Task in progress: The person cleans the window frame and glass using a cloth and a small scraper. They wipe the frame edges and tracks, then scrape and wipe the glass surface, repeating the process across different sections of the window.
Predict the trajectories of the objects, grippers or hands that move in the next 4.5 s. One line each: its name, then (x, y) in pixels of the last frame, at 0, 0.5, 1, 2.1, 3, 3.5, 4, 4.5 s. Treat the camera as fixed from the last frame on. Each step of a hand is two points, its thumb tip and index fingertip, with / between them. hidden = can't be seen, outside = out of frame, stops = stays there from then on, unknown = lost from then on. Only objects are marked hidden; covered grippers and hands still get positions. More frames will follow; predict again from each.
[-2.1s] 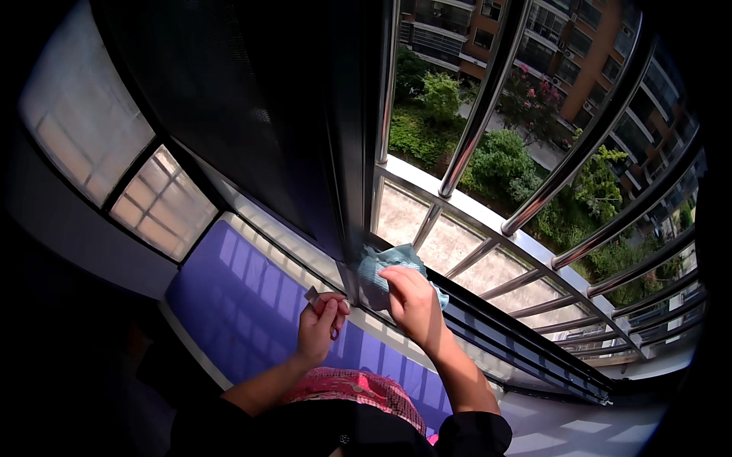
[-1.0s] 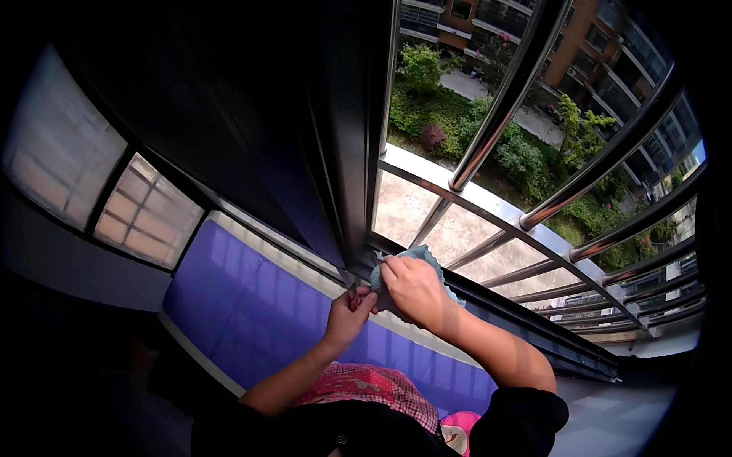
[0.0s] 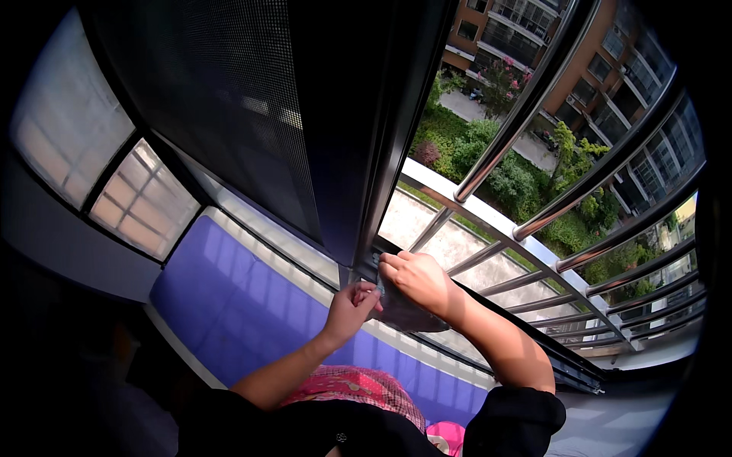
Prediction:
light blue cloth: (403, 308) (406, 300) (404, 308) (391, 280) (376, 306) (353, 323) (374, 319) (384, 309)
small red-handled scraper: (351, 289) (353, 283) (367, 301) (348, 313) (350, 282) (323, 288) (283, 290) (301, 318)
left hand: (377, 291)/(378, 289) (378, 286)/(380, 286) (396, 314)/(387, 288) (372, 319)/(371, 307) (369, 295)/(376, 283) (337, 306)/(354, 291) (308, 299)/(313, 288) (320, 320)/(314, 313)
right hand: (394, 278)/(393, 272) (415, 277)/(412, 268) (417, 298)/(405, 297) (398, 269)/(400, 256) (400, 308)/(405, 279) (384, 343)/(380, 327) (447, 349)/(446, 344) (431, 289)/(434, 277)

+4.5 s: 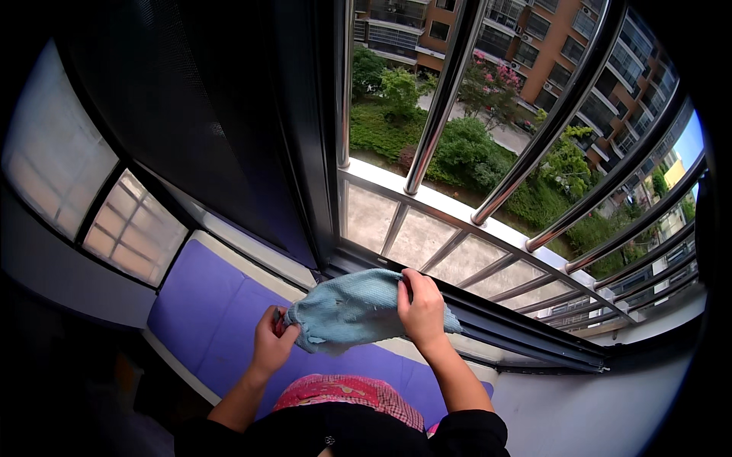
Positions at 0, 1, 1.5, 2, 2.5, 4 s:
light blue cloth: (357, 308) (369, 322) (356, 283) (366, 288) (349, 292) (359, 305)
small red-handled scraper: (279, 323) (369, 376) (346, 339) (337, 327) (392, 300) (354, 263)
left hand: (297, 324)/(292, 318) (377, 358)/(371, 362) (362, 317)/(360, 321) (357, 315)/(362, 308) (321, 313)/(325, 299) (342, 281)/(358, 282)
right hand: (402, 285)/(403, 273) (347, 275)/(343, 260) (369, 324)/(365, 310) (352, 348)/(355, 337) (392, 310)/(390, 292) (360, 267)/(354, 263)

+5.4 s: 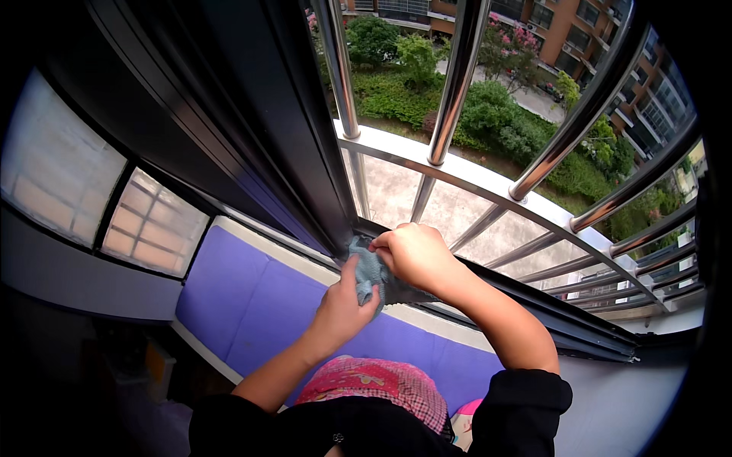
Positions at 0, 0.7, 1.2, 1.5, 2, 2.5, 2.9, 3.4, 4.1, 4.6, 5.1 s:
light blue cloth: (371, 274) (372, 273) (369, 275) (366, 277) (366, 273) (362, 271) (367, 270) (397, 272) (377, 270) (397, 269) (386, 267)
small red-handled scraper: (373, 246) (380, 249) (376, 252) (370, 246) (365, 241) (362, 243) (379, 248) (409, 225) (376, 240) (395, 238) (381, 239)
left hand: (375, 290)/(356, 255) (381, 293)/(362, 257) (379, 293)/(364, 257) (378, 295)/(358, 258) (370, 290)/(351, 251) (365, 284)/(347, 250) (369, 281)/(353, 250) (394, 294)/(381, 251) (390, 293)/(374, 259) (400, 286)/(374, 252) (401, 285)/(381, 254)
right hand: (382, 251)/(380, 247) (387, 260)/(386, 253) (387, 261)/(384, 253) (381, 262)/(375, 249) (377, 252)/(370, 243) (377, 254)/(367, 245) (391, 256)/(386, 248) (423, 242)/(418, 234) (390, 246)/(387, 238) (411, 247)/(407, 235) (396, 245)/(392, 237)

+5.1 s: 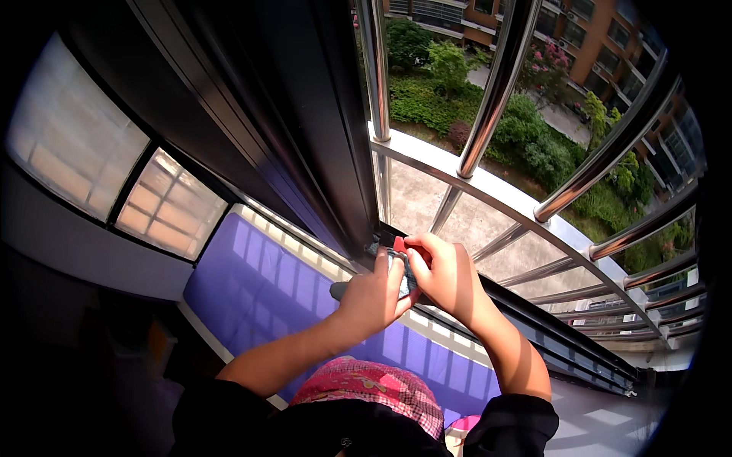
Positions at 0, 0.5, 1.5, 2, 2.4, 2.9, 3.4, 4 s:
light blue cloth: (400, 274) (401, 292) (426, 299) (406, 313) (393, 305) (406, 311) (402, 305) (403, 305)
small red-handled scraper: (399, 246) (391, 246) (413, 262) (400, 258) (383, 251) stops
left hand: (414, 294)/(397, 261) (402, 303)/(395, 262) (426, 320)/(433, 281) (409, 313)/(415, 281) (395, 305)/(399, 273) (405, 314)/(412, 283) (401, 309)/(408, 276) (403, 307)/(409, 278)
right hand: (413, 253)/(410, 244) (403, 249)/(402, 243) (424, 262)/(425, 259) (407, 264)/(410, 260) (390, 256)/(390, 251) (396, 256)/(402, 255) (394, 253)/(399, 254) (393, 256)/(396, 255)

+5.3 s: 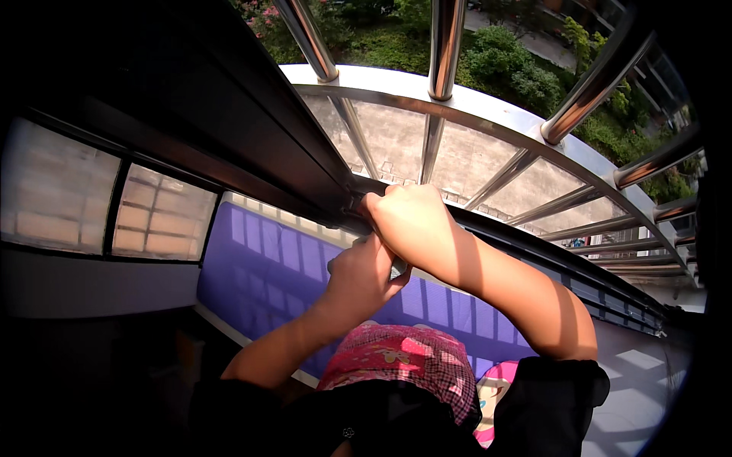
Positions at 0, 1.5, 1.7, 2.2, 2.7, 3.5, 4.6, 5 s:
light blue cloth: (398, 266) (436, 251) (443, 242) (447, 243) (515, 268) (389, 328) (349, 338) (321, 342)
small red-handled scraper: (363, 206) (465, 241) (507, 287) (533, 327) (530, 333) (463, 333) (345, 317) (312, 322)
black-framed sliding glass window: (257, 97) (257, 97) (257, 97) (257, 97) (257, 97) (257, 97) (257, 97) (239, 57)
left hand: (405, 272)/(394, 243) (439, 261)/(420, 229) (439, 257)/(401, 219) (450, 251)/(407, 218) (504, 266)/(498, 254) (382, 308)/(391, 301) (351, 315)/(353, 311) (300, 319)/(302, 314)
right hand: (373, 220)/(382, 214) (483, 256)/(475, 241) (516, 298)/(513, 282) (537, 337)/(535, 325) (534, 341)/(534, 329) (466, 343)/(455, 333) (368, 320)/(368, 311) (346, 158)/(335, 137)

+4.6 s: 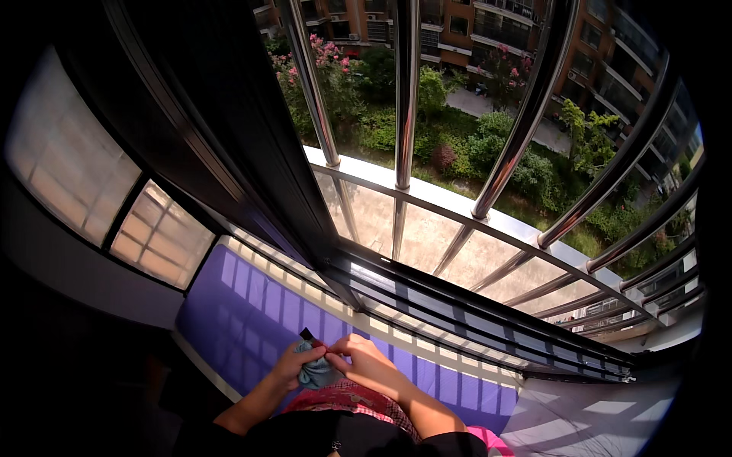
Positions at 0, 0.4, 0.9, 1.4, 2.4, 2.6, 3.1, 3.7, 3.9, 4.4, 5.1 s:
light blue cloth: (317, 368) (291, 368) (267, 385) (277, 383) (370, 374) (375, 372) (376, 381) (373, 353) (386, 354) (380, 370) (495, 330)
small red-handled scraper: (317, 344) (287, 350) (256, 367) (272, 363) (414, 354) (435, 356) (375, 326) (347, 331) (351, 329) (344, 345) (318, 328)
black-framed sliding glass window: (263, 137) (286, 130) (318, 145) (397, 147) (474, 157) stops
left hand: (321, 348)/(324, 346) (278, 345)/(280, 342) (247, 362)/(249, 360) (264, 358)/(268, 355) (375, 348)/(389, 346) (374, 349)/(391, 350) (379, 340)/(392, 341) (350, 331)/(368, 324) (358, 334)/(370, 330) (367, 356)/(364, 333) (338, 333)/(345, 332)
right hand: (335, 349)/(336, 343) (338, 220)/(333, 204) (368, 233)/(363, 225) (479, 284)/(477, 272) (411, 350)/(403, 341) (436, 354)/(427, 349) (414, 349)/(423, 328) (365, 368)/(397, 334) (374, 361)/(397, 334) (397, 371)/(389, 365) (483, 339)/(499, 325)

